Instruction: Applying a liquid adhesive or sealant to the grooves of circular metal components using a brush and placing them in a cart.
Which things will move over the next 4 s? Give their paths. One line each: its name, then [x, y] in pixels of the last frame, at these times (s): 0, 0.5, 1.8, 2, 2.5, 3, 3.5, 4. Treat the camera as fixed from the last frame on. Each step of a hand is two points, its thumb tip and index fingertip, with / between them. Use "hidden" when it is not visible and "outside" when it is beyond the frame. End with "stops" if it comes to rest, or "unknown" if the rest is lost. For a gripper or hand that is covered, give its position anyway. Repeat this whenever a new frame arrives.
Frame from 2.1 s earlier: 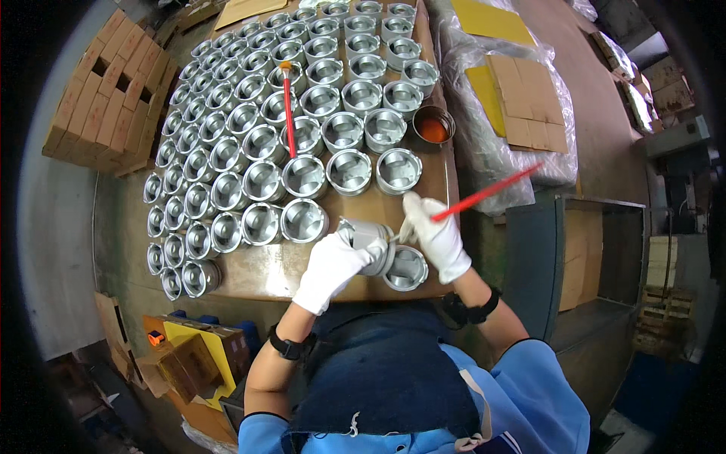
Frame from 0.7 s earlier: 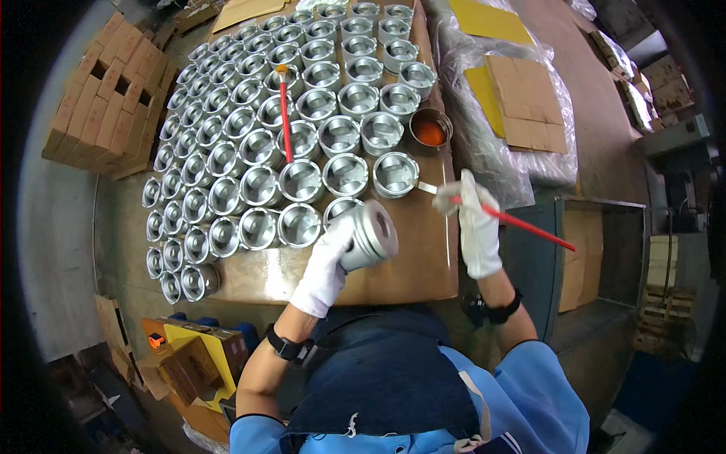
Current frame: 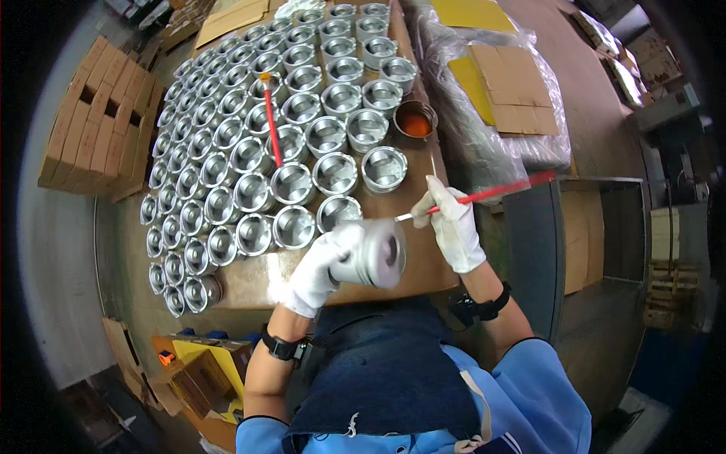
red-handled thin brush: [476, 196] [492, 254] [339, 409] [313, 413] [287, 414] [318, 439] [324, 443] outside
silver metal piston: [370, 253] [393, 227] [383, 209] stops
left hand: [355, 242]/[373, 227] [412, 233]/[389, 230] [373, 401]/[378, 402] [379, 409]/[386, 408] [380, 441]/[388, 438] outside outside outside
right hand: [435, 178]/[420, 214] [439, 239]/[436, 266] [324, 421]/[326, 419] [300, 427]/[301, 419] [286, 429]/[284, 423] [324, 442]/[324, 439] [329, 439]/[328, 441] outside

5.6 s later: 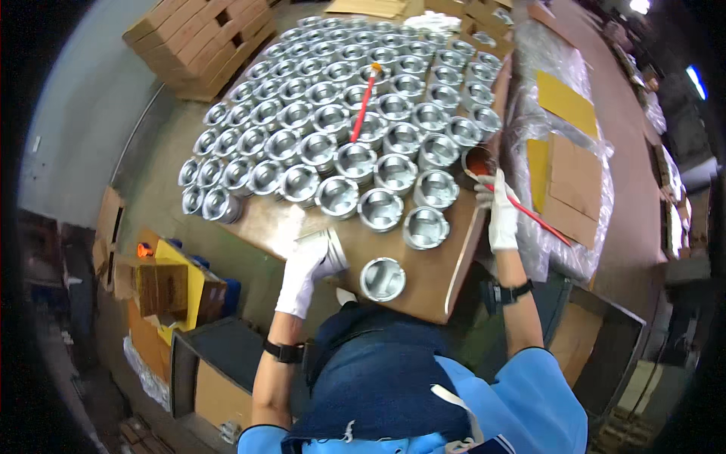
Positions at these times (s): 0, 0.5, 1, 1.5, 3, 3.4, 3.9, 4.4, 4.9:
red-handled thin brush: [516, 204] [424, 246] [402, 256] [445, 245] [470, 249] [502, 310] [544, 320] [545, 307] [441, 266]
silver metal piston: [322, 252] [319, 250] [316, 262] [248, 211] stops
silver metal piston: [382, 279] [382, 279] [382, 279] [382, 279] [357, 252] [406, 274] [479, 214] [469, 218] [463, 225]
left hand: [329, 246]/[333, 245] [291, 244]/[315, 235] [326, 260]/[326, 259] [261, 210]/[256, 217] [322, 240]/[350, 236] [409, 272]/[404, 274] [477, 231]/[470, 231] [464, 240]/[470, 225] [242, 345]/[232, 342]
right hand: [497, 174]/[477, 181] [372, 224]/[361, 240] [332, 249]/[348, 264] [388, 236]/[391, 253] [434, 221]/[410, 242] [445, 271]/[448, 281] [518, 281]/[504, 296] [519, 272]/[503, 290] [384, 267]/[387, 292]

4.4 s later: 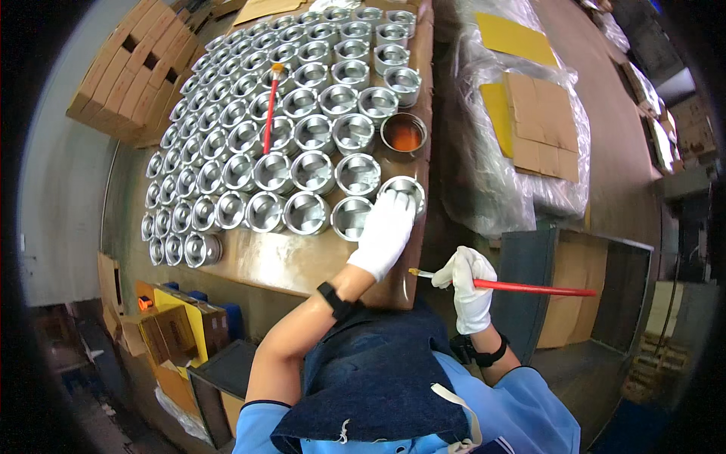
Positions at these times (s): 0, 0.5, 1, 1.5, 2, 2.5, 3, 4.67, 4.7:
red-handled thin brush: [504, 286] [355, 268] [231, 351] [217, 389] [215, 401] [244, 394] [447, 214] [299, 217] [297, 217]
silver metal piston: hidden outside outside outside [290, 450] [240, 413] [265, 283] [253, 321] [257, 318]
silver metal piston: hidden [285, 450] [285, 450] [295, 445] [288, 435] [256, 404] [308, 293] [313, 280] [313, 280]
left hand: [406, 220]/[409, 202] [238, 367]/[230, 366] outside [292, 449]/[291, 450] [288, 444]/[289, 443] [250, 409]/[247, 406] [295, 286]/[295, 277] [251, 307]/[261, 298] [263, 308]/[272, 301]
right hand: [462, 251]/[447, 275] [305, 279]/[317, 302] [243, 374]/[255, 374] [240, 398]/[242, 395] [239, 407]/[237, 405] [237, 403]/[240, 401] [402, 187]/[387, 206] [263, 241]/[274, 269] [260, 246]/[274, 272]

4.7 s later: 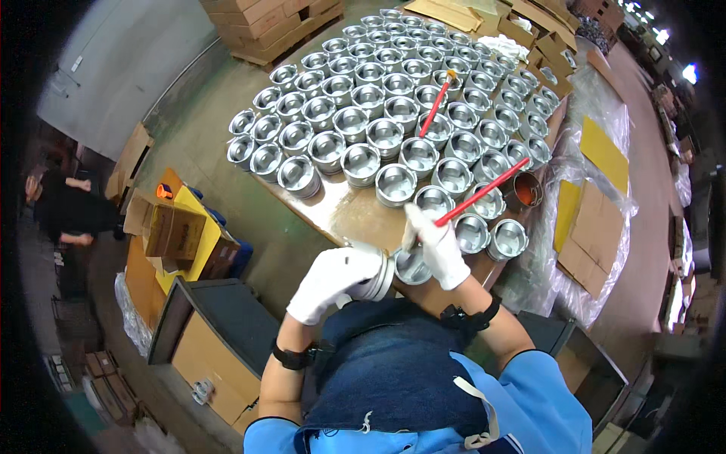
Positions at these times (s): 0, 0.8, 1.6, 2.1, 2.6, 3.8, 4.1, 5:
red-handled thin brush: [463, 205] [470, 275] [424, 123] [429, 74] [401, 73] [387, 156] [368, 223] [241, 292]
silver metal piston: [368, 272] [335, 191] stops
left hand: [370, 266]/[373, 264] [354, 204]/[347, 200] [331, 294]/[324, 297] [326, 305]/[320, 307] [327, 313]/[319, 314] [332, 311]/[326, 315] [312, 315]/[308, 319] [204, 399]/[208, 401]
right hand: [411, 209]/[403, 239] [417, 265]/[418, 270] [414, 103]/[429, 149] [422, 52]/[417, 74] [391, 52]/[390, 80] [378, 139]/[400, 181] [359, 210]/[387, 250] [237, 285]/[245, 303]

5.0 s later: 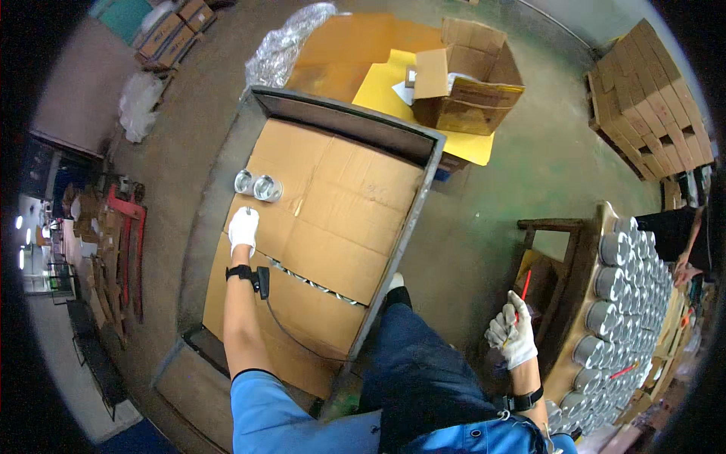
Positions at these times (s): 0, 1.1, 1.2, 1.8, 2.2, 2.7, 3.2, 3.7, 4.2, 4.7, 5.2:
red-handled thin brush: [520, 309] [482, 256] [495, 261] [571, 437] outside outside outside outside outside outside outside
silver metal piston: [549, 415] [549, 415] [549, 415] [549, 415] [549, 415] [549, 415] [550, 413] [565, 407] [566, 411] [552, 415] [575, 380]
silver metal piston: [245, 183] hidden hidden [505, 345] [532, 447] [537, 425] [542, 436] stops
silver metal piston: [267, 188] [278, 209] [288, 210] [490, 383] outside [512, 448] outside stops
left hand: [252, 211]/[250, 214] [265, 208]/[264, 206] [274, 207]/[272, 203] [494, 366]/[497, 353] outside [519, 440]/[522, 436] [542, 429]/[541, 416] [579, 402]/[574, 399] [579, 400]/[576, 403] [558, 420]/[554, 413] [572, 391]/[573, 386]
right hand: [517, 293]/[516, 325] [464, 252]/[450, 286] [477, 255]/[458, 292] [571, 414]/[556, 419] outside outside outside/[563, 446] [571, 453]/[569, 443] [574, 445]/[565, 439] [556, 438]/[548, 441] [561, 453]/[552, 450]

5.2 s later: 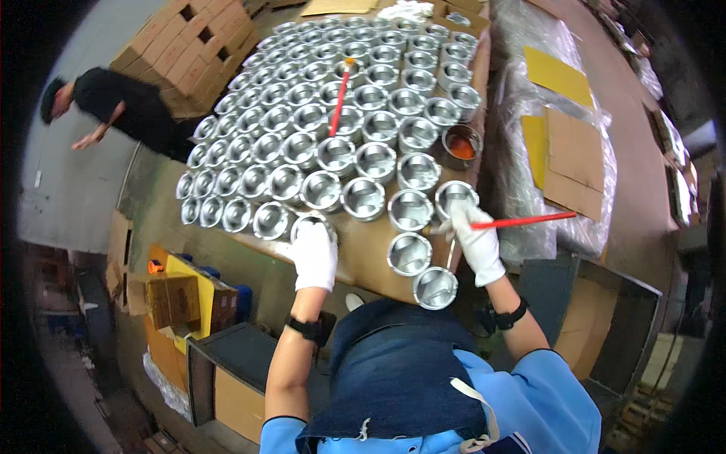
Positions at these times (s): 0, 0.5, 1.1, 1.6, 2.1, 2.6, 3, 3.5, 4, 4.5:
red-handled thin brush: [501, 222] [504, 159] [468, 260] [464, 210] [488, 253] [509, 163] [523, 198] [485, 282] [496, 273] [497, 255]
silver metal piston: [410, 253] [407, 250] [366, 246] [370, 283] [355, 248] [350, 243] stops
silver metal piston: [436, 287] [436, 287] [436, 287] [436, 287] [436, 287] [433, 283] [409, 274] [380, 260] [402, 289] [405, 287]
left hand: [331, 229]/[323, 230] [439, 262]/[415, 266] [335, 240]/[355, 228] [348, 262]/[367, 257] [373, 248]/[358, 245] [467, 298]/[441, 293] [414, 280]/[415, 279] [349, 257]/[369, 245] [405, 292]/[404, 286] [421, 296]/[398, 292]
right hand: [454, 204]/[444, 225] [484, 144]/[472, 150] [422, 231]/[401, 249] [417, 209]/[408, 239] [430, 245]/[427, 270] [483, 143]/[471, 148] [495, 163]/[475, 166] [442, 251]/[425, 264] [435, 264]/[435, 283] [473, 265]/[461, 270]

